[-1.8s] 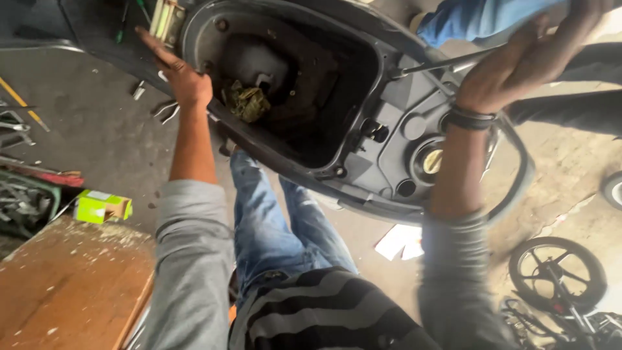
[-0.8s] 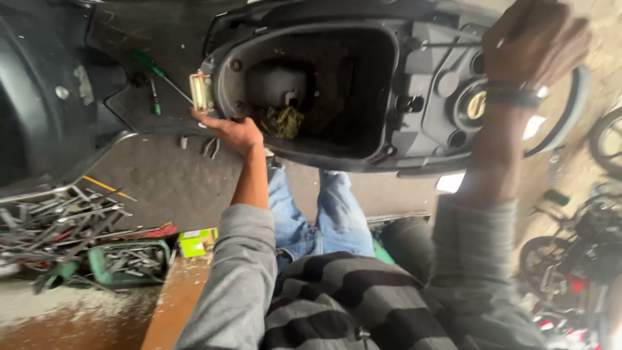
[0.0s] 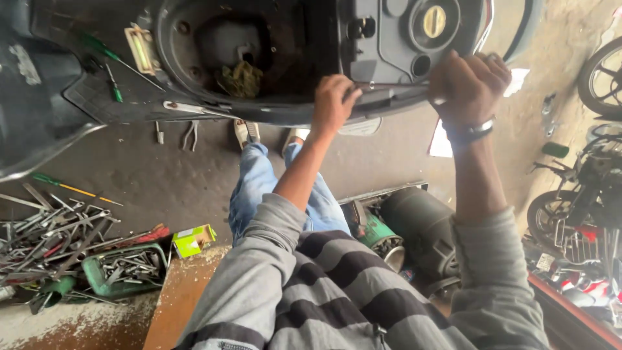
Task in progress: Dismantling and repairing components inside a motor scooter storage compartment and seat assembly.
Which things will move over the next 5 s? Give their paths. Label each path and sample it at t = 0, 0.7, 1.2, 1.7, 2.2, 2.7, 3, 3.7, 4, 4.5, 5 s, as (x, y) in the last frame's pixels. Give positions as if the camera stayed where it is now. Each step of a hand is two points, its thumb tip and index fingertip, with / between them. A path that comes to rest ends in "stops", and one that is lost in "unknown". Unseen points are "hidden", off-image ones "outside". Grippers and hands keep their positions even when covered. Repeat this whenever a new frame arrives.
metal T-handle socket wrench: (403, 87) (371, 87) (386, 81) (357, 36) (374, 89) (365, 74) (355, 68) (357, 67) (358, 67) (368, 61) (367, 62)
left hand: (359, 95)/(354, 85) (356, 88)/(347, 87) (377, 90)/(375, 80) (359, 73)/(359, 63) (361, 91)/(366, 77) (352, 86)/(358, 68) (353, 85)/(357, 77) (358, 75)/(361, 60) (360, 81)/(362, 64) (356, 74)/(360, 66) (362, 80)/(367, 63)
right hand: (442, 70)/(448, 84) (382, 104)/(383, 96) (375, 90)/(371, 74) (363, 41)/(368, 37) (364, 39)/(373, 45) (390, 109)/(395, 100) (363, 69)/(364, 59) (363, 45)/(370, 38) (374, 59)/(371, 63) (375, 11)/(377, 23) (363, 91)/(368, 82)

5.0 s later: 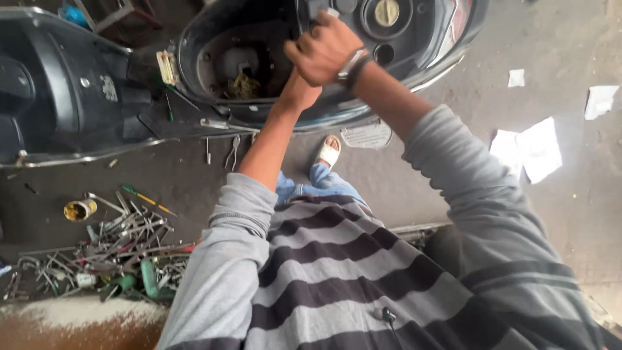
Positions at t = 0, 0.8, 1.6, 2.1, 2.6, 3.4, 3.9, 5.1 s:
metal T-handle socket wrench: (317, 44) (328, 43) hidden hidden (318, 61) (226, 48) (209, 31) (212, 35)
left hand: (329, 68)/(333, 53) (330, 51)/(337, 40) (309, 40)/(322, 52) (327, 45)/(330, 51) (317, 86)/(317, 64) (231, 56)/(221, 47) (215, 43)/(209, 40) (216, 51)/(210, 39)
right hand: (302, 62)/(306, 53) (325, 38)/(333, 24) unknown

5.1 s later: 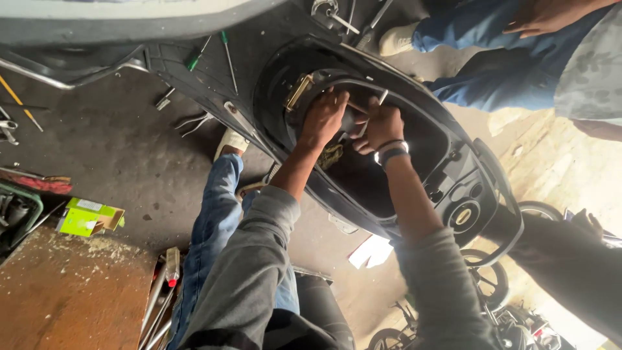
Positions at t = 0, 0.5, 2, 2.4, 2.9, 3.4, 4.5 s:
metal T-handle socket wrench: (362, 110) (361, 110) (334, 116) (334, 137) (340, 138) (346, 138) (337, 137)
left hand: (336, 104)/(342, 90) (331, 104)/(337, 89) (327, 112)/(330, 102) (319, 122)/(324, 115) (332, 129)/(335, 108) (320, 123)/(325, 116) (311, 114)/(312, 108)
right hand: (372, 110)/(385, 99) (368, 105)/(363, 119) (316, 120)/(314, 112) (374, 141)/(381, 129) (342, 108)/(346, 110) (407, 131)/(414, 135) (367, 127)/(385, 131)

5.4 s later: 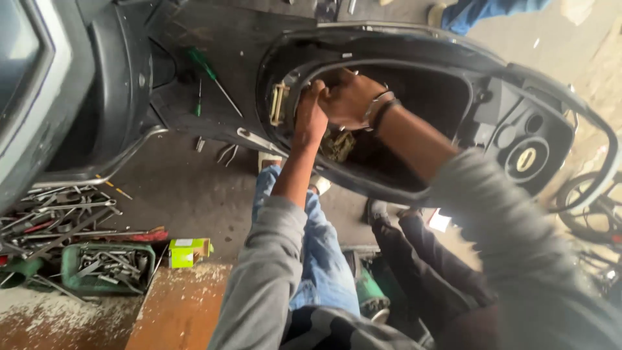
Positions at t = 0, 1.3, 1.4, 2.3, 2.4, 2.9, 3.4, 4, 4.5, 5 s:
metal T-handle socket wrench: (328, 92) (340, 88) (341, 87) (353, 89) (337, 80) (346, 88) (332, 84) (338, 90) (328, 102) (335, 98)
left hand: (325, 93)/(324, 87) (324, 88)/(323, 79) (325, 88)/(324, 84) (320, 88)/(316, 71) (322, 86)/(320, 73) (320, 89)/(319, 73) (318, 77)/(315, 66) (319, 86)/(321, 74) (321, 84)/(317, 69) (324, 98)/(317, 75)
right hand: (334, 100)/(326, 82) (343, 65)/(359, 43) (344, 71)/(361, 52) (340, 101)/(325, 69) (323, 99)/(324, 73) (339, 80)/(353, 39) (328, 89)/(321, 75) (354, 66)/(362, 65) (320, 92)/(327, 85) (334, 105)/(333, 92)

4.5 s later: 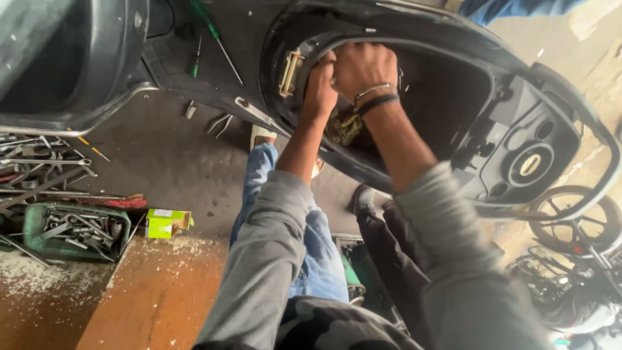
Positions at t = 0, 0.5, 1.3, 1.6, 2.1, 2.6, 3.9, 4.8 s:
metal T-handle socket wrench: (334, 82) (342, 78) hidden hidden hidden (346, 75) (229, 46) (229, 46)
left hand: (335, 59)/(333, 42) (336, 76)/(332, 49) (388, 52)/(370, 74) (388, 55)/(365, 75) (390, 57)/(368, 78) (346, 52)/(362, 43) (225, 64)/(223, 58) (214, 89)/(213, 89)
right hand: (338, 67)/(346, 60) (351, 84)/(350, 69) (344, 78)/(352, 78) (344, 78)/(353, 80) (342, 81)/(351, 80) (361, 83)/(370, 88) (382, 97)/(385, 89) (391, 113)/(389, 114)

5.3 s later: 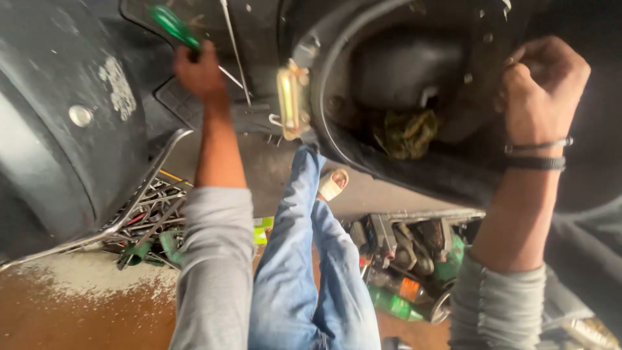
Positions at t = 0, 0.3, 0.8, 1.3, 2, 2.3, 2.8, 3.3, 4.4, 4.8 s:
large green-handled screwdriver: (197, 49) (187, 177) hidden hidden outside (337, 317) (372, 238) (373, 225) (371, 209) (374, 210)
small metal screws: (511, 62) (463, 231) (374, 281) (370, 287) (346, 286) (352, 235) (386, 163) (382, 160) (381, 154) (365, 140)
left hand: (207, 45)/(201, 48) (171, 155)/(185, 138) (337, 313)/(345, 306) (326, 316)/(341, 311) (338, 300)/(349, 272) (350, 246)/(362, 221) (387, 188)/(381, 157) (381, 180)/(378, 155) (387, 176)/(390, 175) (385, 173)/(390, 167)
right hand: (513, 76)/(507, 73) (458, 230)/(460, 229) (383, 282)/(381, 272) (381, 283)/(376, 273) (361, 284)/(354, 272) (356, 236)/(354, 229) (350, 276)/(340, 262) (351, 263)/(355, 244) (364, 246)/(350, 231) (366, 241)/(348, 227)

